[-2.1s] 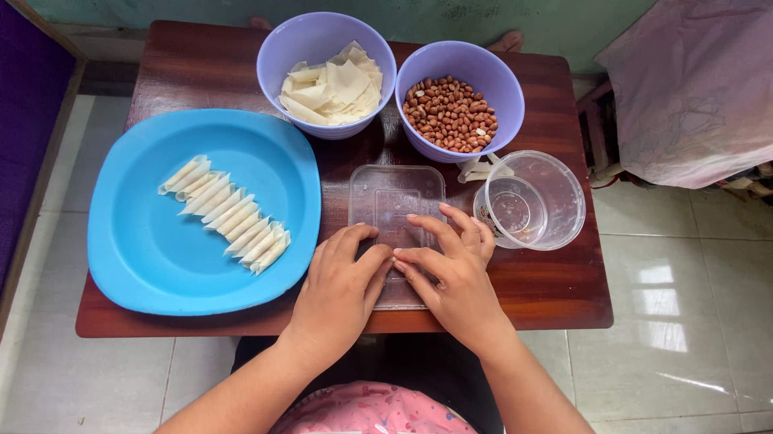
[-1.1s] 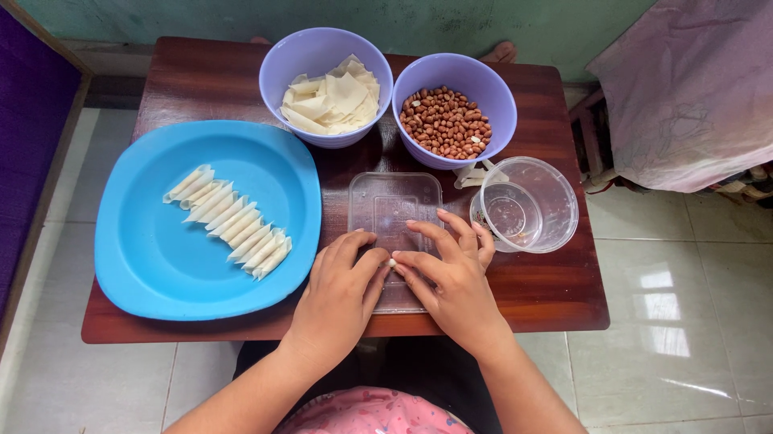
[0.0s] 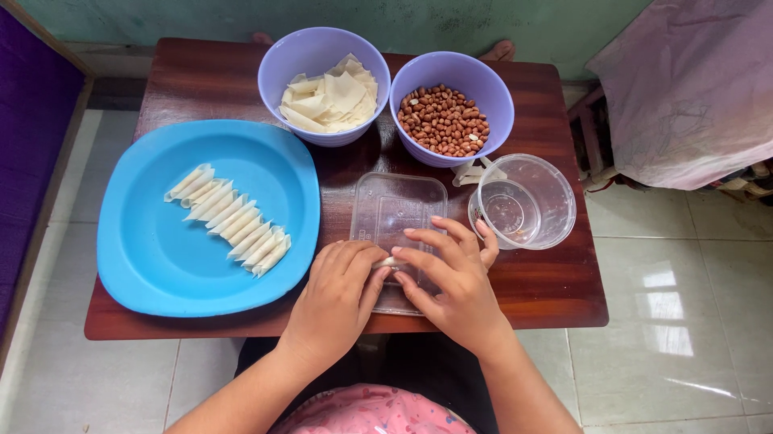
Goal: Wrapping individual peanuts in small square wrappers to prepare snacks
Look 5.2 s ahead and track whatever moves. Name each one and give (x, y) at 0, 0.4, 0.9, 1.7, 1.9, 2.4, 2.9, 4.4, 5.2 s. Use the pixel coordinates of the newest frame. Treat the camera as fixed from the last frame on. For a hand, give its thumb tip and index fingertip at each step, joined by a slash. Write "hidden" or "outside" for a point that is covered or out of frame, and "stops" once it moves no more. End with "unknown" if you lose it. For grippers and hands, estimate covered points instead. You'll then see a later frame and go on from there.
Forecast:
rolled white wrapper snack: (388, 262) (390, 266) (391, 272) (147, 193) (149, 181) (156, 171) (173, 182) hidden (189, 177)
small square white wrapper: hidden hidden hidden hidden hidden hidden hidden (317, 74) (413, 226)
left hand: (385, 270)/(385, 258) (387, 273)/(386, 263) (385, 277)/(391, 258) (157, 200)/(157, 187) (154, 186)/(154, 179) (161, 182)/(163, 178) (172, 193)/(172, 189) (314, 85)/(306, 50) (403, 231)/(408, 204)
right hand: (399, 271)/(397, 255) (399, 271)/(400, 267) (394, 278)/(397, 269) (168, 193)/(171, 185) (170, 183)/(171, 176) (173, 168)/(173, 164) (187, 179)/(184, 174) (320, 90)/(319, 91) (426, 226)/(417, 215)

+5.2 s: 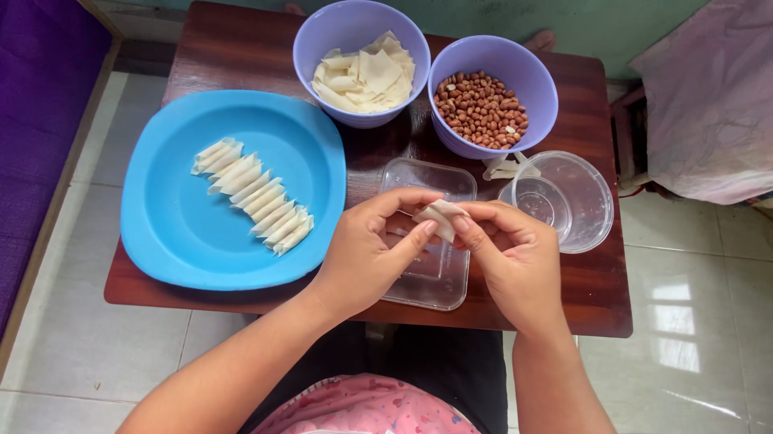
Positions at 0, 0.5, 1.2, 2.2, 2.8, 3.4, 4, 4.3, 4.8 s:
small square white wrapper: (443, 218) (444, 220) (433, 232) (447, 244) (445, 242) (426, 259) (428, 240) stops
small rectangular white wrapper: (428, 216) (408, 225) hidden (359, 89) stops
left hand: (432, 223)/(440, 195) (428, 224)/(433, 202) (395, 201)/(410, 188) (439, 249)/(429, 161) (435, 252)/(448, 192) (417, 282)/(426, 256) (419, 271)/(426, 240) (454, 143)/(463, 159) (482, 98)/(484, 112)
right hand: (457, 219)/(448, 207) (452, 218)/(451, 204) (444, 227)/(435, 218) (465, 227)/(455, 226) (458, 229)/(467, 220) (438, 268)/(436, 255) (448, 265)/(445, 248) (531, 130)/(531, 126) (519, 113)/(519, 126)

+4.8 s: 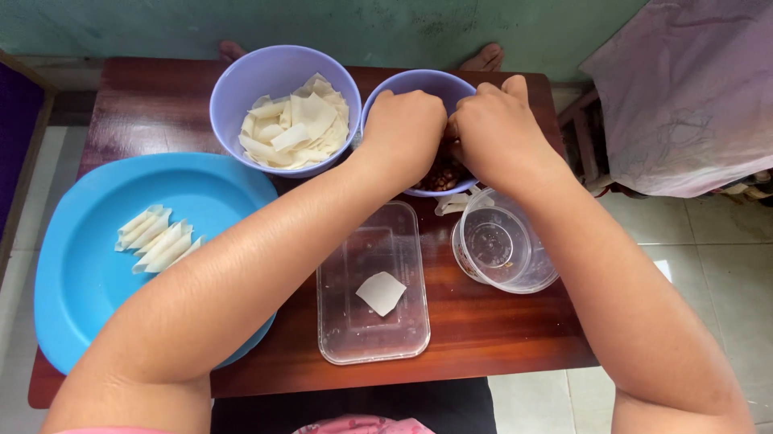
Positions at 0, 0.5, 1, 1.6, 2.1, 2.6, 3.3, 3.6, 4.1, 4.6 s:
left hand: (427, 128)/(430, 141) (422, 126)/(426, 133) (407, 377)/(401, 365) (373, 313)/(375, 302) (373, 315)/(374, 291) (369, 311)/(370, 291) (372, 314)/(374, 298) (363, 311)/(372, 297) (364, 316)/(370, 296) (369, 316)/(368, 303)
right hand: (464, 142)/(466, 155) (458, 151)/(443, 149) (415, 311)/(423, 311) (379, 317)/(374, 311) (383, 316)/(377, 310) (376, 322)/(373, 310) (381, 315)/(376, 311) (380, 317)/(373, 313) stops

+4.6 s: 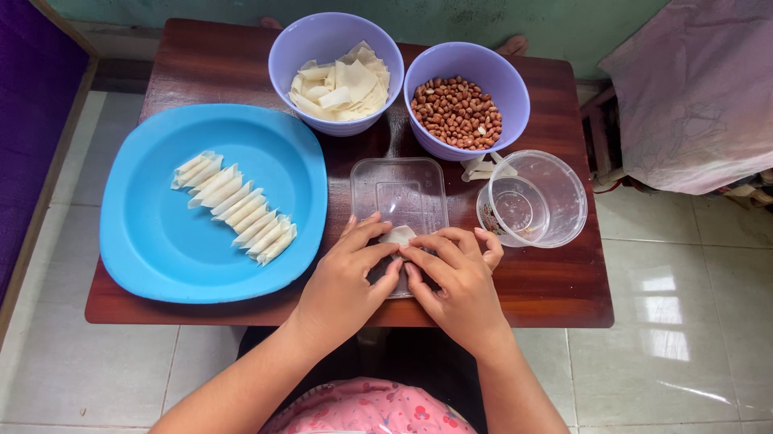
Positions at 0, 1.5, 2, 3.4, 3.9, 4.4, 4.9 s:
left hand: (399, 262)/(399, 250) (400, 267)/(399, 269) (398, 264)/(401, 262) (399, 259)/(392, 252) stops

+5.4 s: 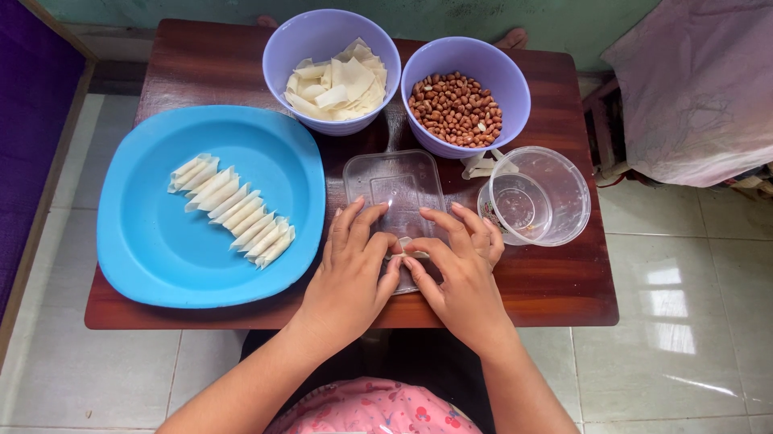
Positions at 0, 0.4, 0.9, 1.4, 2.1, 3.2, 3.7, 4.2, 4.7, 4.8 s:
right hand: (408, 261)/(410, 252) (408, 259)/(412, 252) (408, 255)/(410, 249) (408, 254)/(408, 250) (409, 254)/(410, 248) (494, 232)/(523, 228) (432, 263)/(410, 247) (431, 263)/(414, 248) (430, 260)/(413, 246) (420, 262)/(410, 246)

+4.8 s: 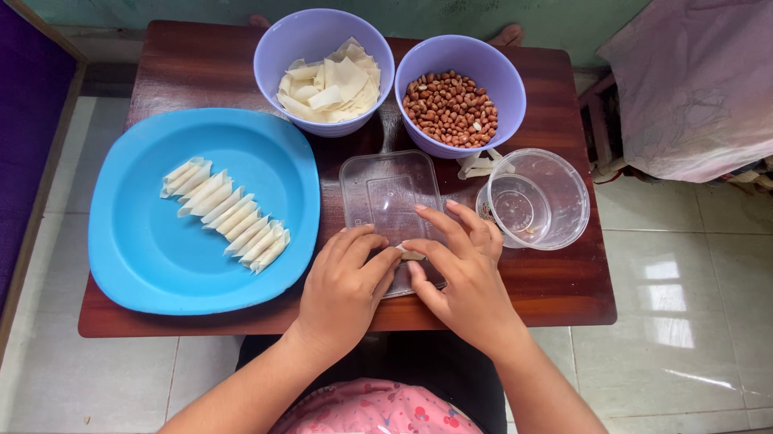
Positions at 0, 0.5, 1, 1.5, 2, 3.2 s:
right hand: (416, 264)/(406, 248) (405, 264)/(409, 258) (406, 261)/(408, 256) (408, 257)/(405, 253) (405, 256)/(402, 249) (400, 279)/(404, 245)

